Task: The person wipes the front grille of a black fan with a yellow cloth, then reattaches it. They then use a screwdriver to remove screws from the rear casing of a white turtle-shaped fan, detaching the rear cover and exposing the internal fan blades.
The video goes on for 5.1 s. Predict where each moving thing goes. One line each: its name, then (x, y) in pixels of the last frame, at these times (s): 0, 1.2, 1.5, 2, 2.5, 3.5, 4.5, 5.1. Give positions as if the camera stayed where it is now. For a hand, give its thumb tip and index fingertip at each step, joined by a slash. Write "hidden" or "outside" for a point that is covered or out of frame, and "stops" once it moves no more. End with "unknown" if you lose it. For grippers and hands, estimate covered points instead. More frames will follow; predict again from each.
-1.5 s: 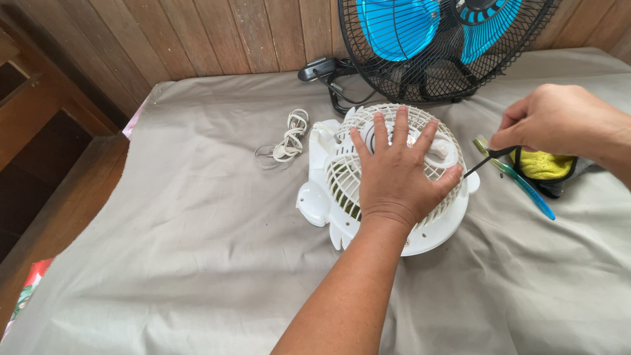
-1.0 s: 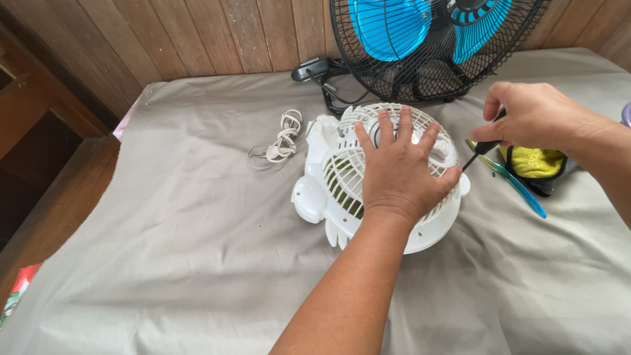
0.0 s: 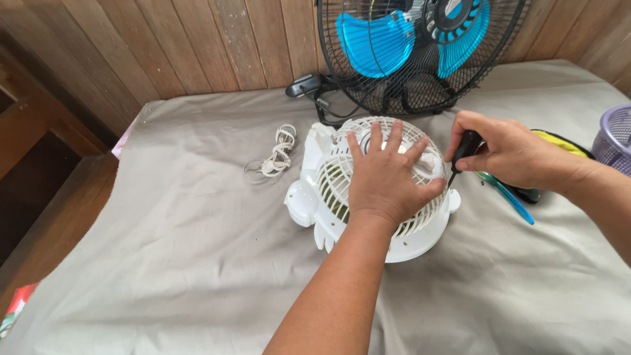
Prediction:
right hand: (456, 167)/(458, 152) (452, 147)/(457, 134) (471, 136)/(473, 111) (466, 128)/(464, 109) (463, 137)/(453, 130) (465, 143)/(455, 129) (458, 137)/(450, 118) (463, 135)/(450, 119)

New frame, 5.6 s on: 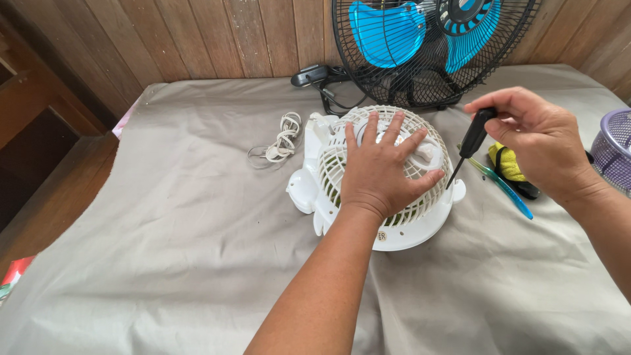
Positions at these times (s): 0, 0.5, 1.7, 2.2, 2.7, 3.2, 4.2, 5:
black-handled screwdriver: (469, 147) (471, 147) (560, 122) (489, 148) (484, 149) (464, 153) (463, 147) (480, 149)
right hand: (483, 126)/(473, 108) (486, 125)/(475, 109) (572, 94)/(577, 94) (500, 128)/(501, 129) (483, 136)/(505, 135) (455, 143)/(461, 138) (476, 128)/(468, 110) (482, 129)/(484, 118)

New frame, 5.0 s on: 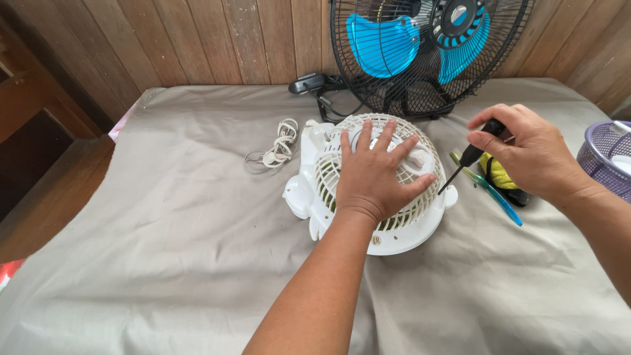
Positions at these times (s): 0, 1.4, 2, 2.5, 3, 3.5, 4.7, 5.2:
white turtle-shaped fan: (371, 186) (375, 183) (374, 185) (372, 183) (376, 175) (375, 175) (375, 174) (370, 175)
black-handled screwdriver: (470, 157) (489, 201) (474, 214) (494, 198) (515, 189) (487, 201) (466, 183) (455, 188)
left hand: (433, 180)/(415, 138) (338, 146)/(316, 132) (338, 163)/(327, 133) (397, 126)/(368, 120) (414, 138)/(382, 111) stops
right hand: (472, 138)/(474, 128) (488, 203)/(450, 210) (479, 210)/(451, 204) (521, 183)/(510, 189) (532, 185)/(537, 181) (496, 194)/(504, 193) (473, 169)/(478, 166) (450, 182)/(478, 175)

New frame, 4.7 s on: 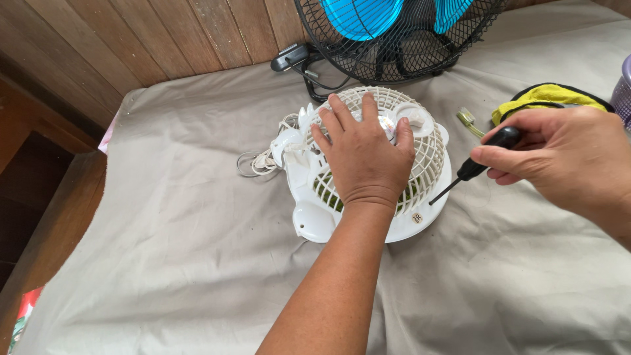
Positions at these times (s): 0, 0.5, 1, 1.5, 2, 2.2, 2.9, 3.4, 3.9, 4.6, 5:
white turtle-shaped fan: (365, 168) (359, 169) (356, 178) (352, 182) (349, 184) (351, 187) stops
black-handled screwdriver: (472, 167) (459, 176) (452, 186) (448, 196) (444, 193) (451, 191) (457, 182) (453, 187) (456, 180) (454, 183) (450, 188)
left hand: (404, 120)/(364, 94) (402, 122)/(362, 94) (423, 141)/(414, 114) (429, 153)/(430, 135) (432, 188)/(438, 173) (455, 220)/(441, 178) (459, 206)/(457, 176) (461, 217)/(451, 181) (463, 218)/(454, 177) (463, 216)/(449, 182) (464, 216)/(455, 184)
right hand: (479, 150)/(486, 145) (452, 170)/(486, 157) (452, 191)/(451, 168) (435, 189)/(447, 168) (440, 210)/(423, 170) (444, 207)/(429, 160) (454, 186)/(459, 157) (460, 182)/(467, 161) (476, 177)/(493, 140) (463, 173)/(466, 136) (468, 170)/(465, 156)

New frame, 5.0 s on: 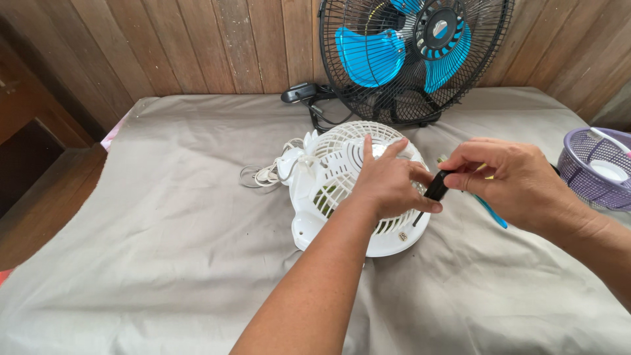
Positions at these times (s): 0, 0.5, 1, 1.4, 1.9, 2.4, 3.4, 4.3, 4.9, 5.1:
left hand: (442, 219)/(436, 195) (439, 218)/(435, 187) (441, 217)/(434, 192) (440, 214)/(432, 195) (443, 212)/(434, 193) (436, 205)/(440, 183) (438, 220)/(434, 192) (440, 214)/(430, 190) (422, 181)/(422, 158) (424, 180)/(405, 139)
right hand: (448, 177)/(446, 168) (440, 184)/(438, 173) (448, 186)/(450, 173) (449, 175)/(460, 168) (448, 187)/(445, 165) (458, 183)/(442, 166) (447, 186)/(440, 171) (449, 180)/(454, 170) (440, 198)/(439, 175) (448, 191)/(440, 170)

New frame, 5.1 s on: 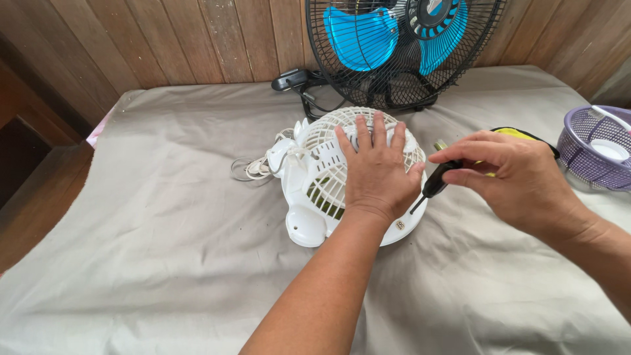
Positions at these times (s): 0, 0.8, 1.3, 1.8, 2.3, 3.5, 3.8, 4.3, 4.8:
black-handled screwdriver: (434, 184) (511, 122) (489, 173) (489, 174) (473, 171) (437, 197) (421, 202) (423, 201) (492, 189)
left hand: (422, 166)/(402, 123) (423, 174)/(387, 126) (413, 196)/(381, 123) (412, 147)/(362, 110) (392, 145)/(332, 118) (391, 147)/(334, 116) (395, 141)/(333, 117) (382, 139)/(315, 121) (383, 118)/(321, 130)
right hand: (449, 178)/(439, 156) (526, 99)/(523, 85) (498, 164)/(506, 156) (513, 157)/(515, 158) (482, 158)/(486, 151) (441, 187)/(450, 178) (436, 183)/(436, 176) (428, 187)/(437, 176) (502, 145)/(509, 149)

